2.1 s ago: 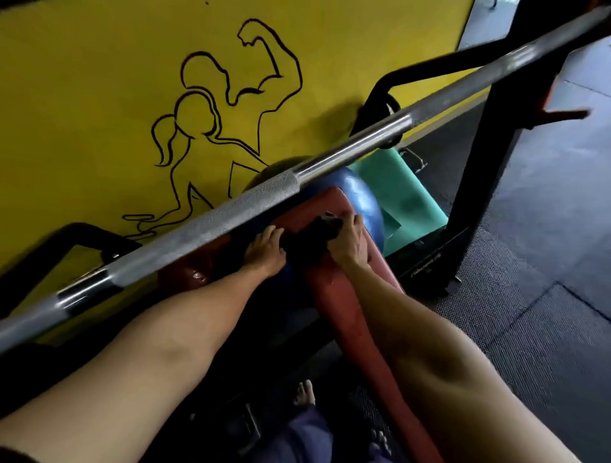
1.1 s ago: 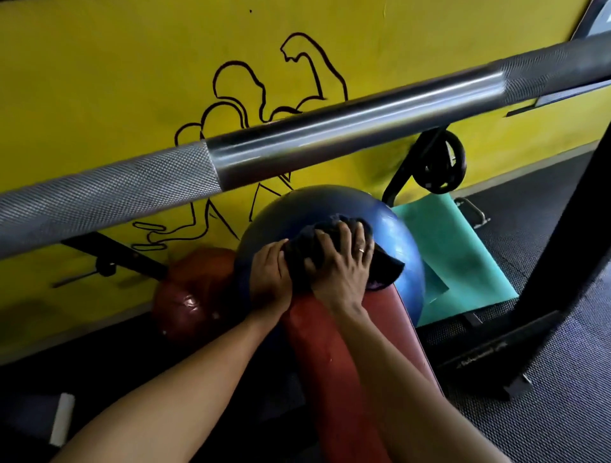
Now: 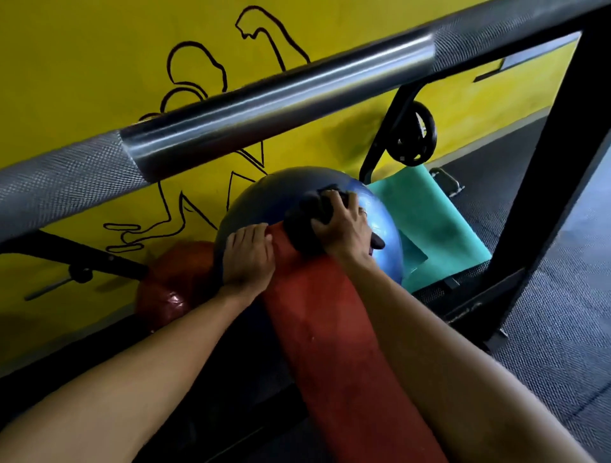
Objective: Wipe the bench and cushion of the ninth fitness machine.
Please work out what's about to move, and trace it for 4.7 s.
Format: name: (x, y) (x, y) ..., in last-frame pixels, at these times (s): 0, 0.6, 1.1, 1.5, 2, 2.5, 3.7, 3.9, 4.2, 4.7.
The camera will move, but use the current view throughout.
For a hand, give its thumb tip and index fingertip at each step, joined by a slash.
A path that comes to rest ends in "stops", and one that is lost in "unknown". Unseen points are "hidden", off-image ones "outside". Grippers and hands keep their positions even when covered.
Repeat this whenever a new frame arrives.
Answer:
dark gray cleaning cloth: (327, 221) (329, 237) (319, 271) (341, 276) (339, 302) (308, 333) (359, 330) (376, 354) (369, 346) (384, 331)
left hand: (268, 235)/(262, 227) (276, 236)/(267, 227) (274, 240)/(271, 221) (274, 242)/(272, 222) (273, 243)/(271, 222) (273, 243)/(271, 222) (319, 287)/(340, 272) (338, 287)/(358, 273) (347, 294)/(364, 274) (349, 295)/(367, 272)
right hand: (316, 226)/(326, 200) (318, 246)/(329, 221) (287, 280)/(308, 257) (318, 272)/(342, 254) (309, 300)/(333, 279) (272, 341)/(288, 306) (329, 317)/(356, 302) (350, 342)/(384, 332) (345, 334)/(375, 319) (369, 317)/(390, 302)

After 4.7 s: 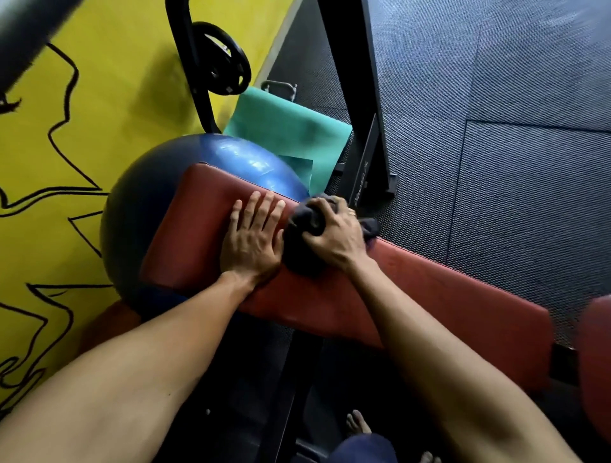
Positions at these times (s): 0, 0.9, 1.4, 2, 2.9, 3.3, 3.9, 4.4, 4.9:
dark gray cleaning cloth: (323, 233) (357, 252) (358, 271) (357, 285) (328, 312) (339, 320) (399, 332) (404, 314) (407, 294)
left hand: (277, 230)/(275, 201) (278, 230)/(277, 200) (280, 230)/(277, 200) (278, 237)/(275, 208) (275, 270)/(283, 244) (274, 269)/(283, 243) (286, 273)/(291, 245) (346, 250)/(352, 230) (369, 246)/(370, 229)
right hand: (304, 232)/(310, 209) (338, 253)/(350, 230) (341, 274)/(354, 254) (337, 284)/(355, 262) (318, 342)/(325, 304) (303, 341)/(321, 300) (374, 332)/(390, 311) (374, 318)/(389, 299) (388, 300)/(398, 281)

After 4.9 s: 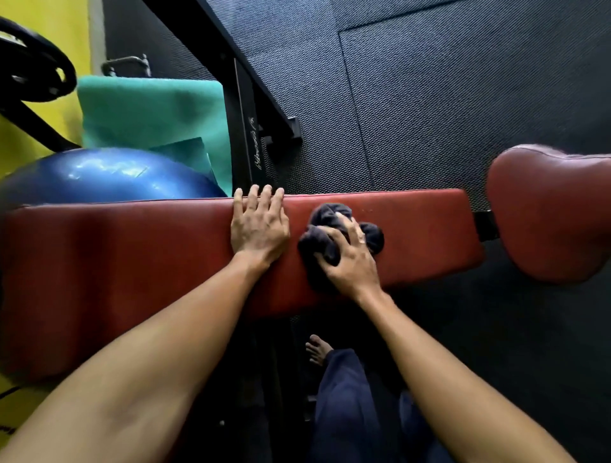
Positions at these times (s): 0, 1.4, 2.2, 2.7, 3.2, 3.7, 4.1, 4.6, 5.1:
dark gray cleaning cloth: (336, 239) (331, 209) (382, 237) (385, 270) (377, 275) (393, 272) (414, 255) (402, 221) (401, 210)
left hand: (280, 209)/(275, 190) (280, 207)/(276, 193) (320, 217)/(312, 195) (324, 224)/(321, 203) (353, 212)/(347, 197) (359, 210)/(350, 192) (359, 209)/(349, 191) stops
right hand: (321, 253)/(324, 229) (309, 216)/(322, 204) (366, 225)/(381, 220) (370, 262)/(385, 253) (369, 273)/(390, 259) (378, 270)/(403, 267) (405, 245)/(422, 242) (382, 214)/(395, 202) (382, 195)/(394, 189)

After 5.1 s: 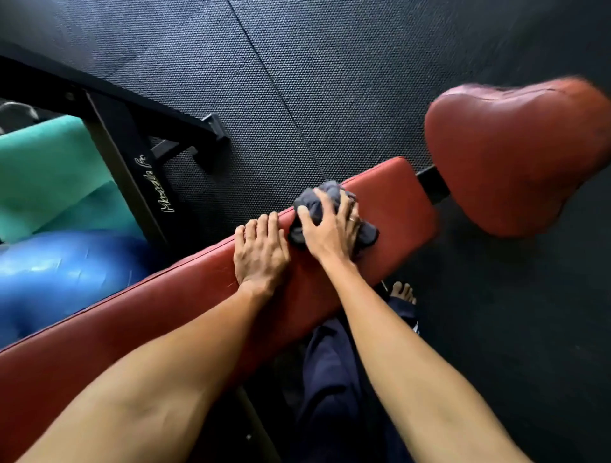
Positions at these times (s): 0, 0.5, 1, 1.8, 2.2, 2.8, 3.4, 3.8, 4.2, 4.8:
dark gray cleaning cloth: (329, 218) (319, 202) (313, 202) (368, 217) (359, 202) (373, 233) (384, 243) (413, 228) (423, 220) (408, 216)
left hand: (277, 232)/(267, 217) (278, 233)/(267, 216) (278, 233)/(267, 217) (308, 220)/(298, 201) (322, 215)/(311, 196) (322, 216)/(310, 196) (341, 206)/(329, 190) (367, 195)/(353, 182) (373, 190)/(358, 175) (374, 188)/(359, 172)
right hand: (303, 211)/(318, 194) (281, 202)/(294, 196) (280, 203)/(293, 199) (349, 217)/(363, 210) (338, 206)/(348, 198) (354, 233)/(365, 224) (369, 241)/(383, 235) (400, 223)/(422, 230) (410, 220)/(429, 223) (391, 219)/(407, 209)

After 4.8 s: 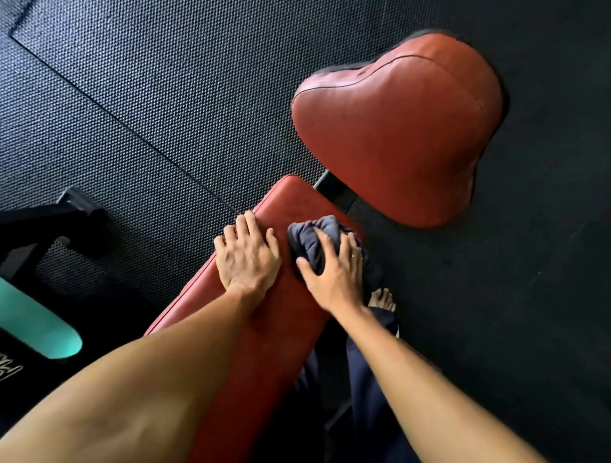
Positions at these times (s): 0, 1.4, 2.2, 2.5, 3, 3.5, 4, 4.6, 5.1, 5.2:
dark gray cleaning cloth: (322, 245) (273, 177) (282, 193) (260, 178) (293, 195) (337, 210) (427, 211) (427, 205) (406, 204) (381, 184)
left hand: (268, 232)/(244, 217) (264, 230)/(243, 218) (266, 232)/(246, 221) (266, 230)/(246, 220) (269, 231)/(243, 217) (345, 247)/(319, 236) (440, 237)/(424, 246) (445, 228)/(435, 232) (432, 238)/(421, 244) (424, 229)/(411, 232)
right hand: (303, 259)/(319, 235) (259, 187)/(270, 182) (268, 214)/(281, 194) (263, 186)/(271, 178) (301, 203)/(300, 184) (358, 224)/(335, 195) (452, 217)/(395, 215) (452, 216)/(419, 208) (421, 226)/(398, 234) (395, 210)/(371, 213)

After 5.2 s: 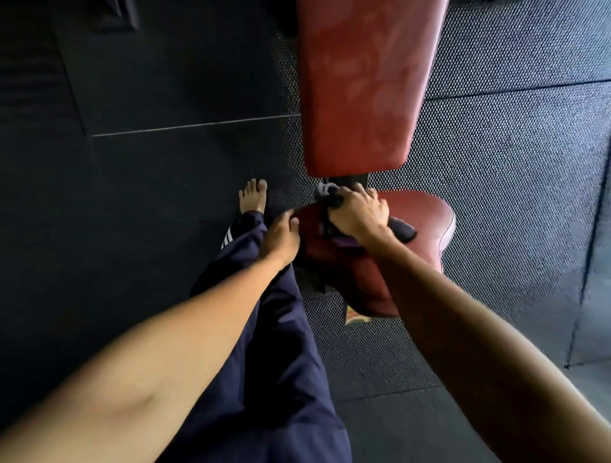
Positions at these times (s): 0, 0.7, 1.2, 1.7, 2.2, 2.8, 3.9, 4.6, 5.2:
dark gray cleaning cloth: (354, 216) (389, 206) (375, 203) (368, 222) (376, 259) (388, 273) (418, 243) (434, 207) (404, 201)
left hand: (292, 218)/(290, 210) (298, 214)/(296, 207) (298, 216)/(297, 207) (311, 214)/(304, 209) (325, 228)/(322, 216) (340, 240)/(334, 223) (384, 224)/(379, 208) (385, 223)/(381, 201) (396, 219)/(377, 204)
right hand: (331, 209)/(335, 194) (361, 195)/(373, 183) (354, 189)/(358, 180) (357, 230)/(377, 211) (370, 272)/(388, 247) (379, 312)/(413, 282) (410, 219)/(423, 213) (450, 197)/(456, 197) (388, 194)/(392, 188)

